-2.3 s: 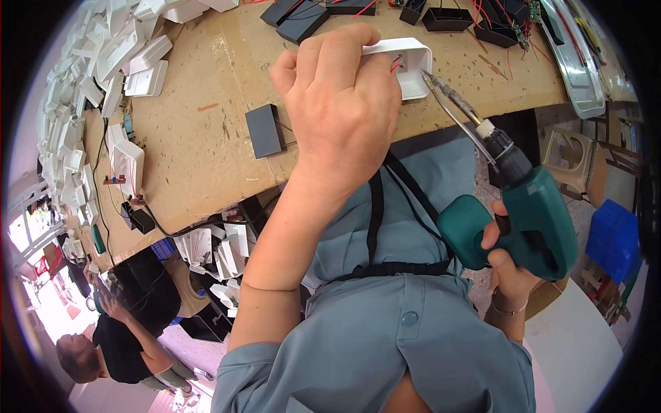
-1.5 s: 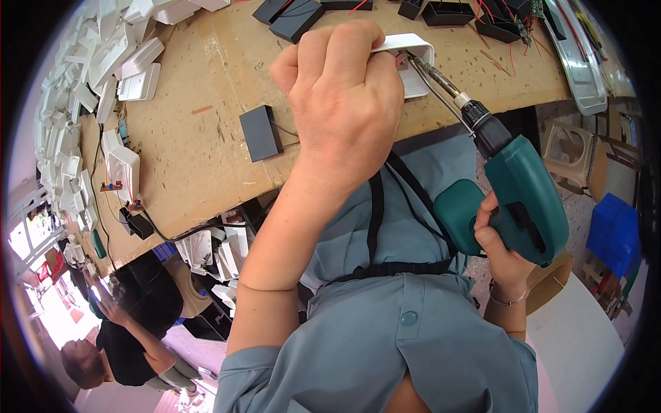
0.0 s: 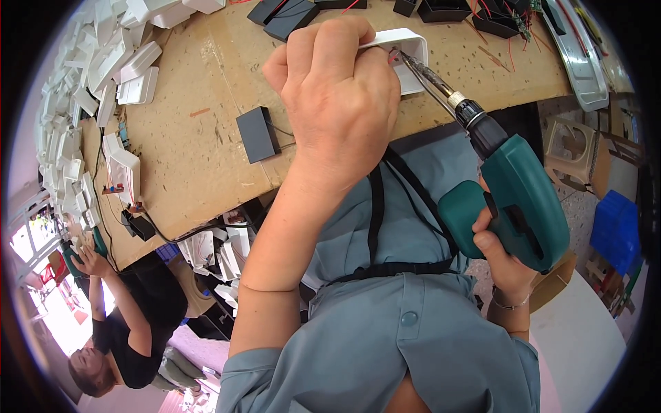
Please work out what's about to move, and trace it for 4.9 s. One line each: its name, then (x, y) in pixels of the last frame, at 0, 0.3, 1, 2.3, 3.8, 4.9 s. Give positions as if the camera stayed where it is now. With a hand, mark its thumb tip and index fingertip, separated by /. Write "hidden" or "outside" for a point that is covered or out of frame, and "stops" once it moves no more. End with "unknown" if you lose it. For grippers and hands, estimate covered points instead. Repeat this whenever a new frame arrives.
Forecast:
green soldering gun: (519, 196) (518, 192) (521, 192) (547, 202) (523, 197) (521, 194)
left hand: (379, 63)/(380, 55) (378, 63)/(378, 55) (381, 63)/(380, 55) (374, 82)/(372, 71) (377, 72)/(379, 64) (387, 69)/(389, 60)
right hand: (472, 230)/(486, 209) (472, 227)/(486, 205) (472, 229)/(486, 208) (500, 240)/(523, 175) (476, 239)/(495, 187) (473, 238)/(492, 192)

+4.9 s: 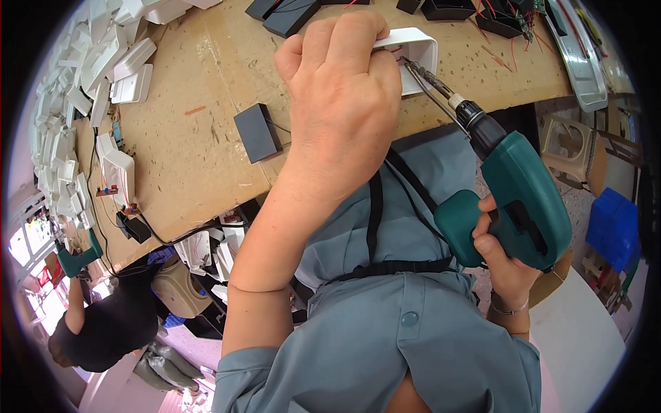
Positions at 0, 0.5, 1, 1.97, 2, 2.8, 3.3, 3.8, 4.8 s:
green soldering gun: (523, 194) (526, 200) (522, 200) (553, 211) (554, 211) (549, 191) (546, 185) (551, 177) (564, 191)
white plastic case: (404, 62) (404, 62) (403, 63) (378, 58) (373, 53) (123, 165) (99, 171) stops
black box with wired circuit board: (257, 132) (257, 132) (257, 132) (249, 140) (247, 141) hidden hidden hidden (130, 208)
white plastic case: hidden hidden hidden hidden hidden hidden hidden (120, 89) (360, 82)
left hand: (391, 67)/(394, 58) (401, 37)/(402, 41) (400, 38)/(400, 41) (374, 98)/(353, 24) (369, 95)/(345, 23) (156, 161)/(114, 154) (96, 77)/(77, 73) (112, 95)/(110, 88) outside
right hand: (475, 238)/(493, 192) (474, 249)/(499, 188) (471, 251)/(494, 191) (509, 244)/(539, 181) (509, 244)/(540, 181) (507, 226)/(536, 163) (508, 222)/(532, 163) (511, 211)/(534, 154) (521, 223)/(546, 167)

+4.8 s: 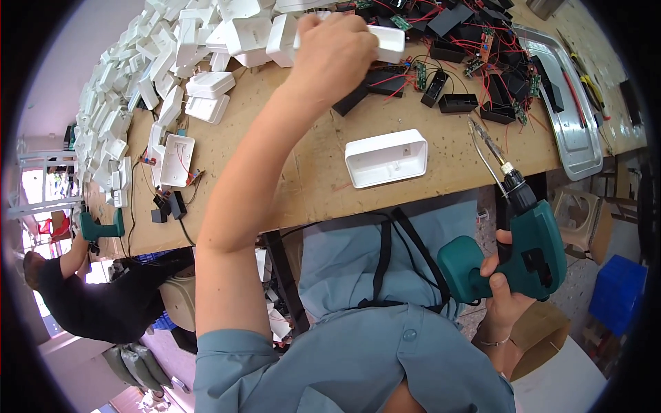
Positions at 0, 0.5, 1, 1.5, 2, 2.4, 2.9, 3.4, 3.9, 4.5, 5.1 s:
green soldering gun: (535, 246) (534, 238) (546, 242) (541, 232) stops
white plastic case: (374, 41) (265, 77) (271, 82) stops
black box with green circuit board: (435, 88) (435, 88) (439, 86) (273, 124) (253, 118) (259, 113) (261, 115) (263, 116) (265, 117) (257, 126) (257, 126)
black box with wired circuit board: (458, 103) (458, 103) (458, 92) (285, 114) (271, 82) (276, 107) (278, 120) stops
left hand: (367, 51)/(367, 43) (329, 89)/(324, 71) (377, 14)/(375, 8) (222, 9)/(222, 4) (196, 47)/(196, 43) (204, 53)/(190, 44) (267, 87)/(266, 77) (292, 84)/(295, 81) (219, 75)/(233, 71) (372, 94)/(372, 86) (374, 86)/(376, 84)
right hand: (495, 271)/(523, 228) (495, 265)/(521, 222) (507, 265)/(535, 226) (503, 257)/(530, 216) (501, 259)/(530, 217) (500, 261)/(528, 217) (500, 258)/(530, 214) stops

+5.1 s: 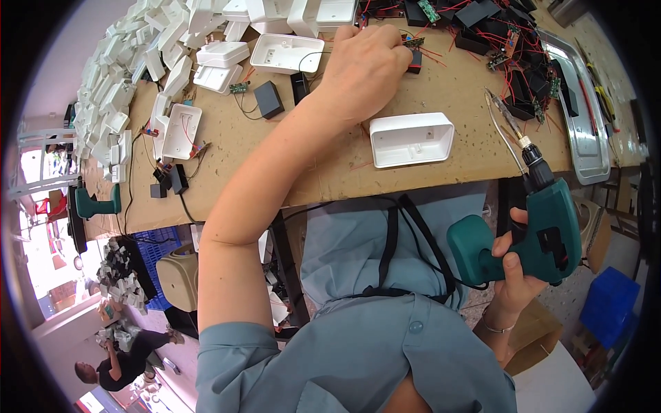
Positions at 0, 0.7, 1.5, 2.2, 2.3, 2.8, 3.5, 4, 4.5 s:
green soldering gun: (552, 227) (501, 156) (551, 203) (522, 245) (521, 240) (518, 233) (514, 223) (516, 224) (517, 229)
white plastic case: (411, 139) (411, 139) (411, 139) (415, 126) stops
black box with wired circuit board: (299, 87) (299, 118) (300, 157) stops
left hand: (397, 66)/(398, 64) (297, 102)/(302, 92) (415, 171)/(417, 164) (408, 133)/(404, 127) (411, 130)/(404, 125) (411, 126)/(403, 123) (411, 129)/(404, 126) stops
right hand: (511, 250)/(542, 207) (492, 186)/(479, 143) (521, 239)/(528, 179) (484, 277)/(507, 228) (482, 273)/(507, 225) (477, 266)/(505, 217) (475, 260)/(496, 218) (477, 262)/(496, 226) (478, 265)/(500, 221)

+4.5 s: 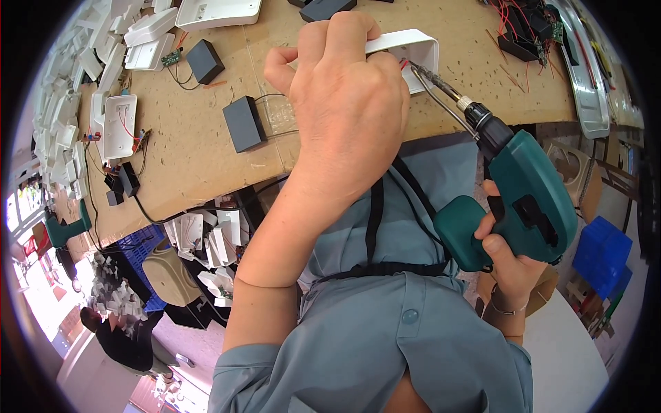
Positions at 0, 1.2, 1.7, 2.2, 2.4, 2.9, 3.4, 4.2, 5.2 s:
green soldering gun: (531, 192) (529, 187) (541, 205) (563, 198) (563, 189) (533, 142) (520, 116) (573, 155) (532, 192)
white plastic case: (400, 62) hidden (401, 62) (398, 62) (395, 61) (380, 61) (380, 61) (380, 61) (400, 62)
black box with wired circuit board: (245, 124) (245, 124) (245, 124) (245, 124) (245, 124) (245, 124) (245, 124) (264, 126) (266, 127)
right hand: (486, 236)/(509, 181) (483, 233)/(505, 180) (493, 246)/(520, 184) (523, 248)/(540, 173) (524, 241)/(540, 165) (530, 203)/(495, 120) (512, 178)/(475, 104) (544, 213)/(530, 125) (489, 230)/(507, 175)

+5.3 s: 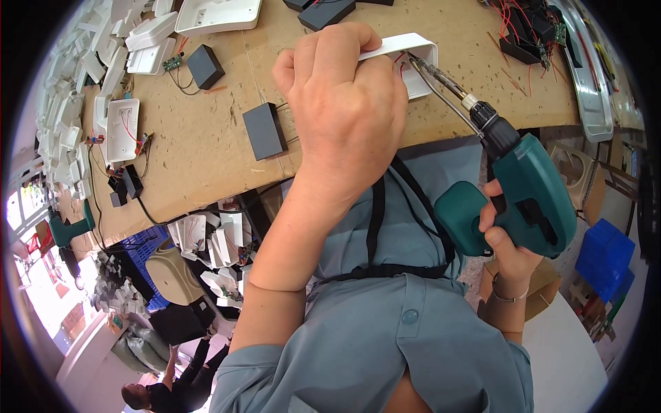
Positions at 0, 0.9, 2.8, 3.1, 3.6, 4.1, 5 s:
green soldering gun: (532, 192) (532, 186) (550, 211) (567, 222) (568, 211) (570, 216) (567, 191)
white plastic case: (400, 66) hidden (407, 68) (210, 64) (101, 127) (100, 138) (100, 138)
black box with wired circuit board: (265, 131) (265, 131) (265, 131) (255, 134) (160, 164) (118, 183) (118, 183)
white plastic case: (152, 32) (152, 32) (152, 32) (152, 32) (152, 32) (156, 31) (364, 54)
right hand: (488, 228)/(506, 176) (487, 222)/(501, 186) (511, 240)/(534, 182) (524, 258)/(551, 190) (529, 256)/(554, 183) (527, 254)/(551, 180) (537, 238)/(546, 163)

